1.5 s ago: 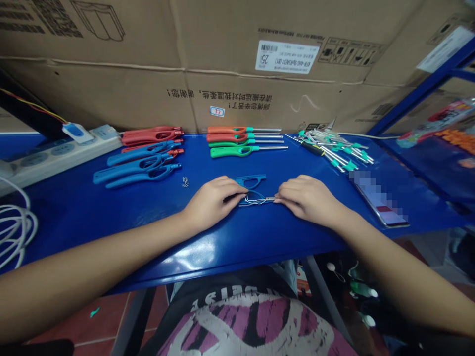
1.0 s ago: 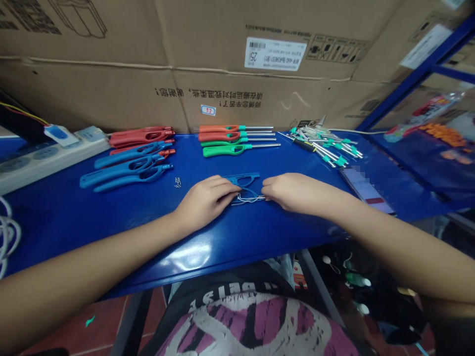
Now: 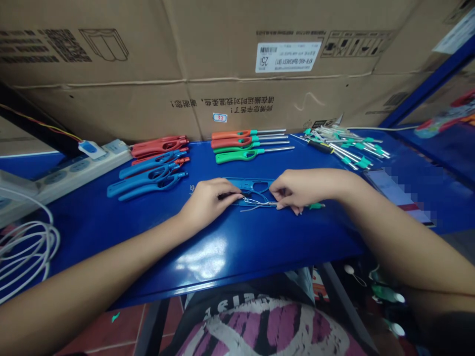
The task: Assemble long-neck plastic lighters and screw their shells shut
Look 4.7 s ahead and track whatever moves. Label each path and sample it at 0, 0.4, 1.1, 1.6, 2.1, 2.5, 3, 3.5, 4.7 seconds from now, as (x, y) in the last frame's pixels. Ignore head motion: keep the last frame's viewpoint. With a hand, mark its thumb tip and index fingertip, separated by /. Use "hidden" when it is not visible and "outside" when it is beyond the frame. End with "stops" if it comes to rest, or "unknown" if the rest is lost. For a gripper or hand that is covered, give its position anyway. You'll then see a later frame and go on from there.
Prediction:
metal lighter neck with green tip and wires: (297, 206) (297, 206) (276, 204) hidden hidden hidden hidden hidden hidden
left hand: (243, 197)/(244, 196) (241, 194)/(244, 195) (239, 202)/(246, 198) (242, 209)/(248, 199) (242, 210)/(247, 200) (242, 210)/(244, 204) (240, 211)/(244, 195) (241, 211)/(244, 202) (235, 213)/(248, 209)
right hand: (278, 210)/(286, 206) (278, 210)/(287, 206) (278, 208)/(276, 202) (251, 200)/(253, 201) (251, 199)/(255, 200) (250, 199)/(254, 200) (253, 199)/(255, 201) (254, 196)/(253, 199) (260, 204)/(258, 203)

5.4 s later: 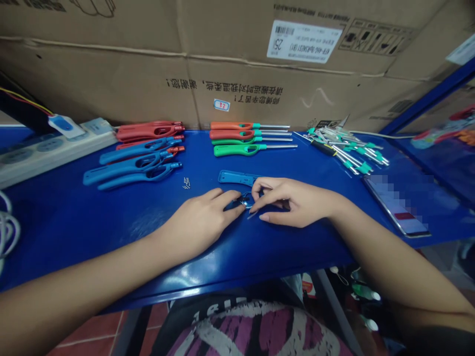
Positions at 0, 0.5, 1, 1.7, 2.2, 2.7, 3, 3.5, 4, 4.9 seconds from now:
small green plastic trigger: hidden hidden hidden hidden (284, 159) (294, 161) (293, 160) (255, 192) (248, 196) (247, 197)
left hand: (230, 216)/(243, 209) (230, 211)/(246, 206) (230, 209)/(248, 204) (231, 208)/(245, 204) (235, 206)/(244, 201) (239, 208)/(245, 201) (238, 207)/(246, 198) (239, 205)/(245, 194) (239, 206)/(244, 197) (238, 206)/(241, 196)
right hand: (264, 220)/(254, 217) (273, 171)/(272, 170) (326, 140)/(322, 131) (311, 130)/(305, 128) (281, 163)/(282, 161) (297, 165)/(301, 167) (299, 163)/(300, 164) (266, 193)/(266, 195) (258, 197)/(257, 198) (256, 199)/(259, 200)

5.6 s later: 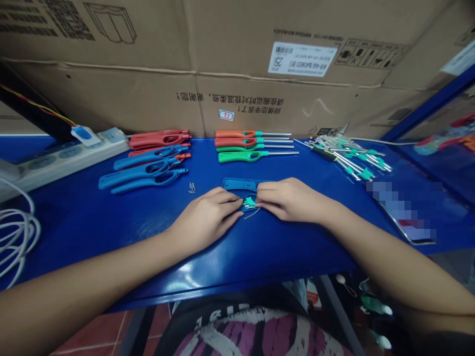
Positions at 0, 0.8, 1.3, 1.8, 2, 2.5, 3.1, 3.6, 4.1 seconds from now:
left hand: (242, 214)/(246, 207) (242, 204)/(245, 203) (244, 206)/(248, 207) (244, 208)/(249, 207) (243, 205)/(248, 202) (242, 204)/(248, 201) (244, 203)/(248, 202) (244, 206)/(249, 201) (242, 209)/(249, 194)
right hand: (258, 204)/(261, 208) (256, 210)/(248, 199) (253, 207)/(253, 204) (252, 209)/(254, 205) (258, 199)/(256, 194) (275, 201)/(278, 202) (277, 199)/(283, 205) (271, 207)/(275, 204) (273, 202)/(279, 204)

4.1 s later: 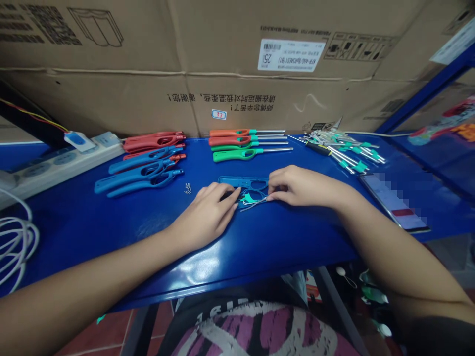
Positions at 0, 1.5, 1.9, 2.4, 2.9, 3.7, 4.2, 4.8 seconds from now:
metal lighter neck with green tip and wires: (266, 199) hidden hidden hidden hidden (307, 191) stops
clear lighter gas tank: hidden hidden hidden hidden hidden hidden (239, 185) (236, 197)
left hand: (237, 207)/(244, 192) (234, 210)/(249, 204) (234, 211)/(249, 206) (233, 212)/(250, 205) (233, 211)/(249, 206) (234, 210)/(248, 204) (243, 203)/(246, 180) (240, 205)/(247, 193)
right hand: (268, 199)/(273, 200) (261, 204)/(267, 208) (261, 204)/(265, 205) (260, 201)/(263, 200) (264, 201)/(263, 207) (318, 131)/(318, 131) (238, 192)/(240, 188) (242, 196)/(236, 197)

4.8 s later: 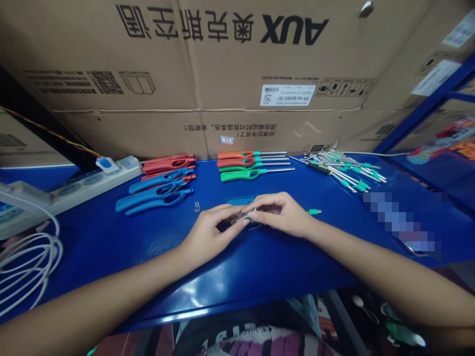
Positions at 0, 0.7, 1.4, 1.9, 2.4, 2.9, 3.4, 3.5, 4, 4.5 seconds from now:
clear lighter gas tank: (243, 216) (234, 204) (238, 215) (238, 216) (238, 217) (239, 215) (238, 216) (238, 214) (239, 214) (230, 224)
left hand: (247, 223)/(253, 212) (242, 207)/(241, 206) (246, 219)/(244, 215) (245, 220)/(244, 215) (246, 222)/(245, 218) (247, 220)/(245, 216) (245, 220)/(244, 215) (245, 218)/(243, 215) (246, 217)/(245, 215) (235, 231)/(237, 223)
right hand: (249, 215)/(243, 215) (261, 229)/(255, 230) (255, 211)/(251, 212) (254, 211)/(254, 212) (253, 212)/(257, 217) (252, 210)/(255, 214) (250, 207)/(256, 214) (251, 208)/(255, 212) (252, 210)/(255, 214) (252, 204)/(248, 202)

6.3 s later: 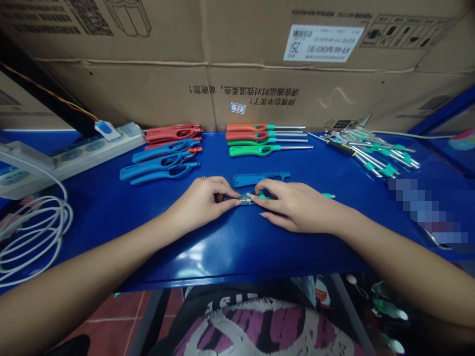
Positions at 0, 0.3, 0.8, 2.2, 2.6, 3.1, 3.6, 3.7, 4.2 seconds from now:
blue lighter shell cover half: (260, 179) (260, 179) (260, 179) (260, 179) (260, 179) (260, 179) (265, 173) (261, 185) (256, 192)
blue lighter shell base half: (248, 200) (247, 200) (250, 198) (253, 194) (254, 193) (257, 194) (256, 198) stops
left hand: (241, 201)/(244, 200) (240, 201)/(244, 199) (239, 198)/(240, 193) (241, 205)/(262, 201) (240, 205)/(260, 201) (242, 205)/(260, 198) (240, 194)/(254, 176) (239, 194)/(253, 177) (244, 202)/(251, 187)
right hand: (265, 215)/(250, 199) (264, 215)/(251, 204) (273, 196)/(266, 195) (273, 197)/(272, 201) (274, 199)/(271, 201) (281, 184)/(274, 184) (276, 176)/(279, 178) (273, 181)/(276, 183) (267, 202)/(261, 186)

